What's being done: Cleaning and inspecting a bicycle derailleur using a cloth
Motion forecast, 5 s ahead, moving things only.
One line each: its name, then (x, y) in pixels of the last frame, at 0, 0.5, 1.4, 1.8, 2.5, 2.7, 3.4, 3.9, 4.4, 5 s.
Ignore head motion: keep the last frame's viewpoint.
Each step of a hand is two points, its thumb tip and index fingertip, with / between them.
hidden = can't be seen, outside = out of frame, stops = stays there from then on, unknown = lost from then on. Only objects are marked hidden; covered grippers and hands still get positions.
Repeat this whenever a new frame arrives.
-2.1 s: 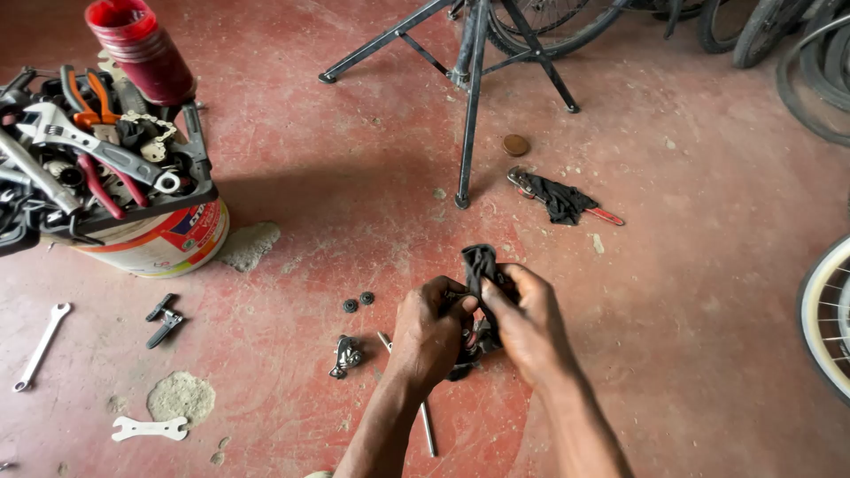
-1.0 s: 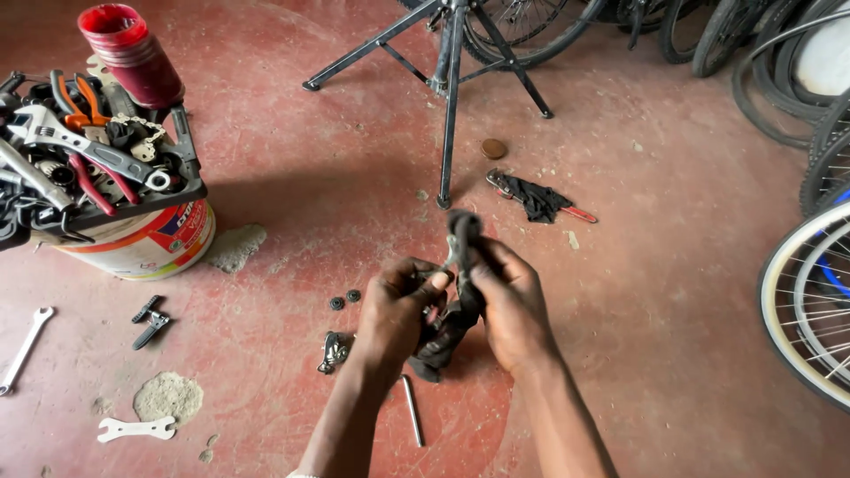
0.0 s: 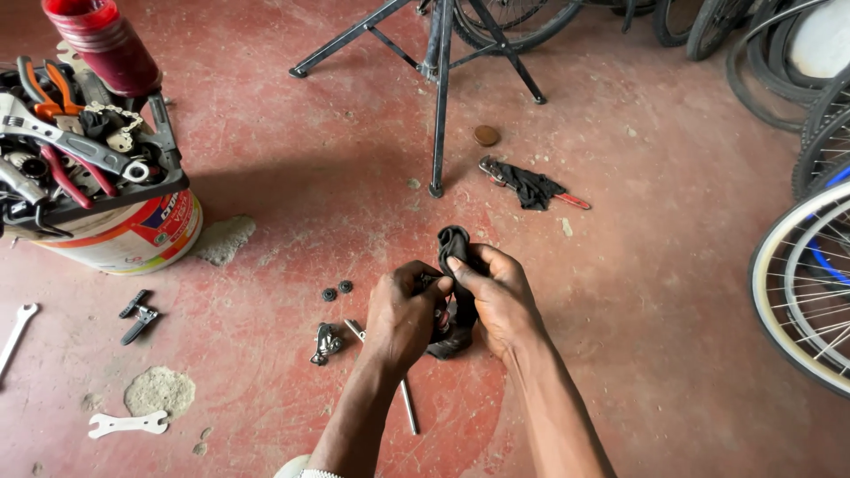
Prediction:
bicycle rear derailleur: (441, 305) (444, 298) (447, 277) (438, 284) (438, 285) (434, 295) (431, 272) (439, 301) (416, 283) (420, 301)
dark patterned cleaning cloth: (457, 281) (461, 272) (467, 281) (454, 259) (465, 267) (463, 270) (465, 273) (466, 258) (472, 290) (442, 274)
left hand: (447, 288)/(447, 289) (441, 280)/(441, 284) (447, 265)/(449, 272) (445, 264)/(445, 273) (445, 266)/(447, 277) (447, 269)/(448, 281) (425, 242)/(433, 254) (441, 255)/(448, 277) (406, 245)/(416, 258) (421, 260)/(434, 278)
right hand: (446, 261)/(447, 258) (459, 252)/(446, 263) (472, 255)/(458, 257) (455, 244)/(445, 258) (463, 242)/(466, 253) (469, 244)/(462, 263) (473, 234)/(449, 234) (475, 238)/(451, 243) (513, 211)/(465, 233) (425, 264)/(437, 272)

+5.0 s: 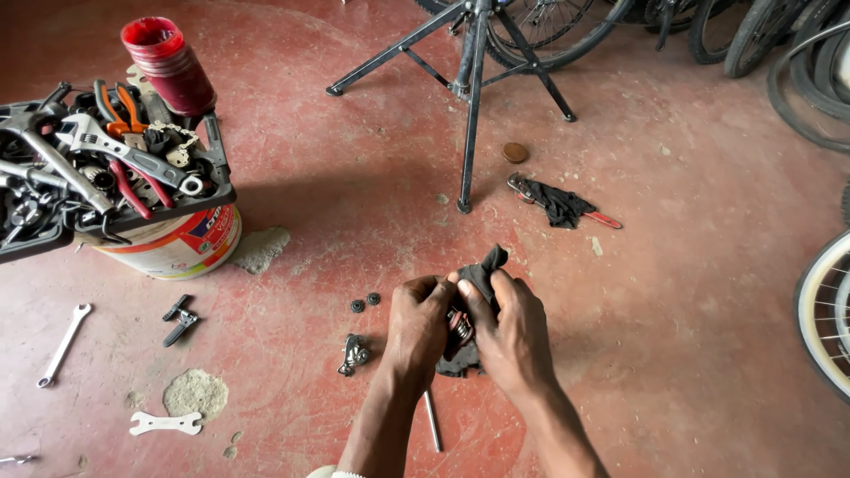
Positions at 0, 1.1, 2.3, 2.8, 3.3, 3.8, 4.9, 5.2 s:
bicycle rear derailleur: (456, 321) (446, 300) (478, 342) (469, 319) (458, 317) (441, 315) (448, 320) (440, 315)
dark patterned cleaning cloth: (478, 295) (495, 311) (484, 286) (509, 311) (502, 273) (451, 327) stops
left hand: (458, 280)/(470, 298) (456, 266)/(468, 284) (477, 322)/(499, 309) (476, 302)/(482, 296) (462, 279)/(466, 269) (448, 272)/(453, 276) (450, 286)/(453, 290) (448, 272)/(451, 281)
right hand: (462, 285)/(472, 293) (541, 253)/(544, 266) (493, 282)/(489, 283) (545, 278)/(537, 266) (536, 268)/(535, 256) (455, 295)/(471, 269) (471, 283)/(467, 304) (451, 281)/(452, 305)

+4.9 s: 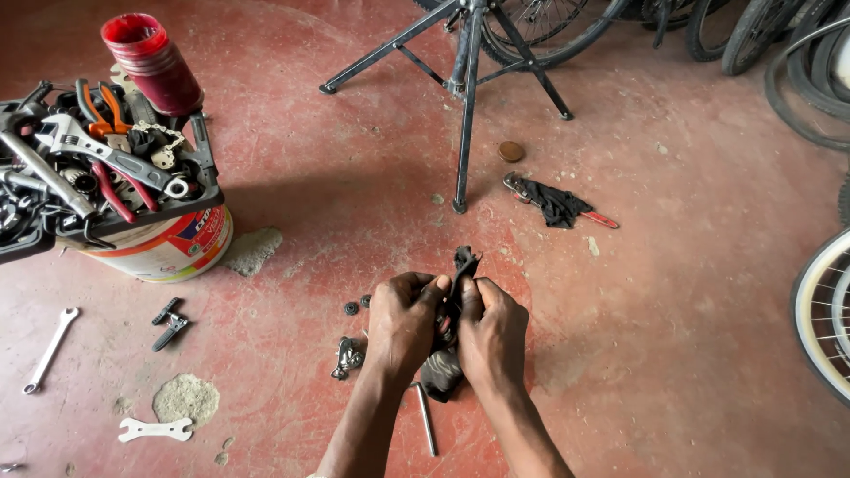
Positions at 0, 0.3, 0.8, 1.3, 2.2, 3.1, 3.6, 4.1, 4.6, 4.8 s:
bicycle rear derailleur: (444, 321) (435, 317) (432, 320) (436, 326) (448, 325) (451, 311) (489, 326) (490, 336) (475, 322) (480, 328)
dark patterned cleaning cloth: (452, 325) (451, 326) (447, 334) (446, 345) (454, 334) (472, 291) (511, 292) (517, 281) (512, 294) (497, 282)
left hand: (445, 286)/(449, 291) (443, 273)/(447, 282) (436, 277)/(441, 287) (442, 280)/(452, 289) (452, 280)/(459, 289) (448, 262)/(456, 274) (493, 290)/(487, 296) (494, 303)/(487, 309) (455, 274)/(460, 291) (477, 293)/(472, 307)
right hand: (467, 284)/(463, 305) (446, 283)/(448, 306) (435, 297)/(436, 315) (452, 297)/(451, 314) (457, 293)/(460, 314) (474, 274)/(467, 291) (523, 286)/(501, 296) (526, 298)/(511, 303) (515, 281)/(503, 276) (508, 295)/(507, 269)

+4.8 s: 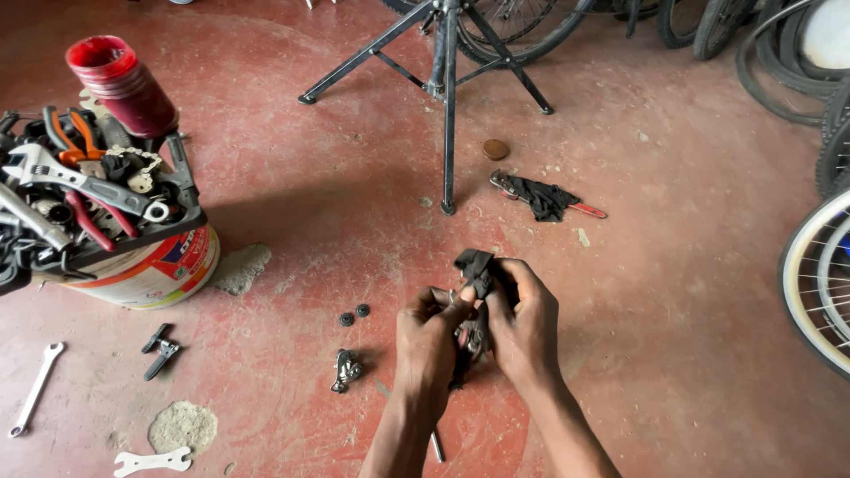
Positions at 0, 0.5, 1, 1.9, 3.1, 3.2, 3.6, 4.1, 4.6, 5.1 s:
bicycle rear derailleur: (467, 329) (473, 336) (465, 320) (412, 316) (413, 310) (414, 309) (428, 315) (455, 338) (463, 339) (480, 351)
dark patterned cleaning cloth: (481, 281) (480, 280) (523, 292) (452, 297) (488, 298) (486, 298) (467, 332) (468, 265) (461, 281) (472, 281)
left hand: (462, 294)/(458, 309) (462, 335)/(473, 325) (468, 288)/(472, 291) (417, 263)/(430, 263) (414, 266)/(420, 274) (415, 266)/(420, 271) (427, 271)/(442, 270) (455, 302)/(467, 307) (448, 326)/(457, 324) (479, 326)/(484, 338)
right hand: (492, 294)/(489, 269) (496, 295)/(486, 285) (549, 259)/(531, 274) (450, 344)/(449, 309) (557, 263)/(552, 254) (539, 281)/(532, 250) (493, 273)/(493, 251) (472, 286)/(460, 273) (465, 294)/(455, 281) (500, 286)/(501, 302)

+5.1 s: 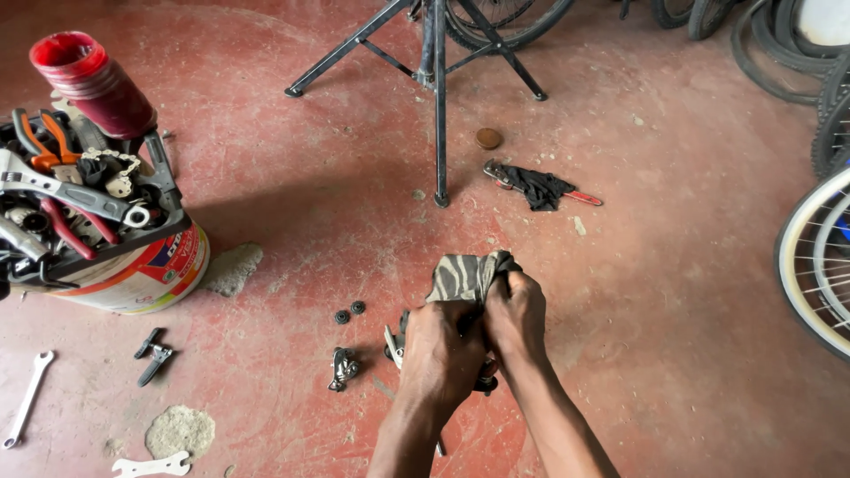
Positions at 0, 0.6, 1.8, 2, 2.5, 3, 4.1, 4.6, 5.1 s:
bicycle rear derailleur: (481, 358) (481, 367) (479, 348) (465, 331) (467, 348) (454, 324) (465, 347) (472, 351) (462, 340)
dark patterned cleaning cloth: (470, 281) (477, 285) (501, 294) (486, 295) (464, 289) (485, 309) (475, 294) (480, 292) (468, 309)
left hand: (479, 332)/(485, 344) (470, 334)/(479, 345) (472, 307)/(478, 330) (454, 301)/(454, 312) (449, 302)/(453, 329) (438, 287)/(448, 307) (453, 301)/(453, 326) (457, 299)/(463, 324) (439, 284)/(452, 305)
right hand: (499, 285)/(501, 302) (494, 277)/(494, 298) (514, 262)/(492, 275) (494, 275)/(476, 275) (463, 289)/(464, 315) (489, 282)/(470, 279) (471, 301)/(463, 306) (472, 292)/(475, 306) (474, 286)/(458, 293)

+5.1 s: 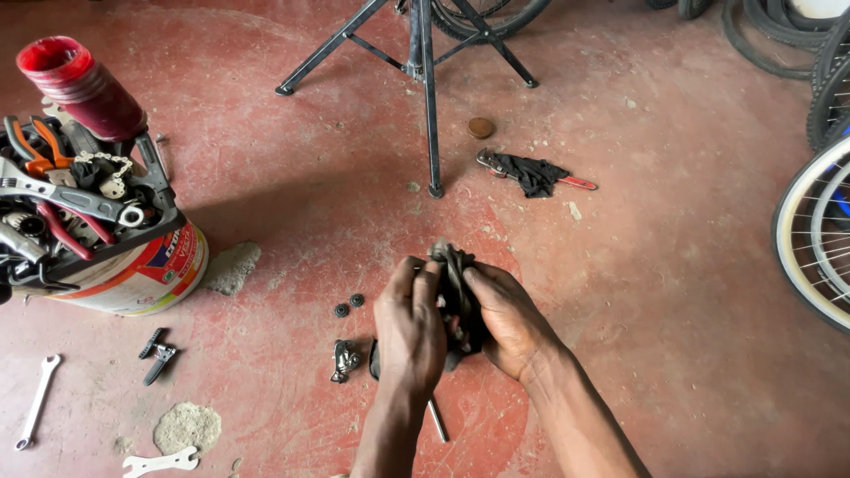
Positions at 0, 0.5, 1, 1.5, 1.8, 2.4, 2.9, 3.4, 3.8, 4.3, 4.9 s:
bicycle rear derailleur: (452, 321) (456, 322) (460, 323) (474, 329) (466, 332) (462, 328) (475, 331) (438, 294) (466, 309) (443, 311) (447, 326)
dark patterned cleaning cloth: (458, 292) (479, 263) (475, 260) (480, 263) (469, 275) (472, 282) (490, 262) (497, 247) (486, 250) (473, 266) (476, 311)
left hand: (428, 268)/(442, 288) (439, 272)/(452, 268) (460, 278)/(474, 294) (468, 293)/(477, 311) (460, 295)/(466, 309) (459, 293)/(473, 307) (472, 298)/(476, 296) (416, 254)/(431, 264) (462, 283)/(463, 283) (421, 262)/(437, 275) (441, 282)/(442, 254)
right hand: (464, 269)/(448, 277) (469, 270)/(461, 275) (479, 245)/(464, 264) (486, 259)/(480, 282) (474, 288)/(460, 278) (450, 273)/(457, 274) (497, 249)/(476, 250) (502, 233)/(467, 225) (475, 260)/(460, 272) (478, 263)/(462, 239) (477, 270)/(456, 272)

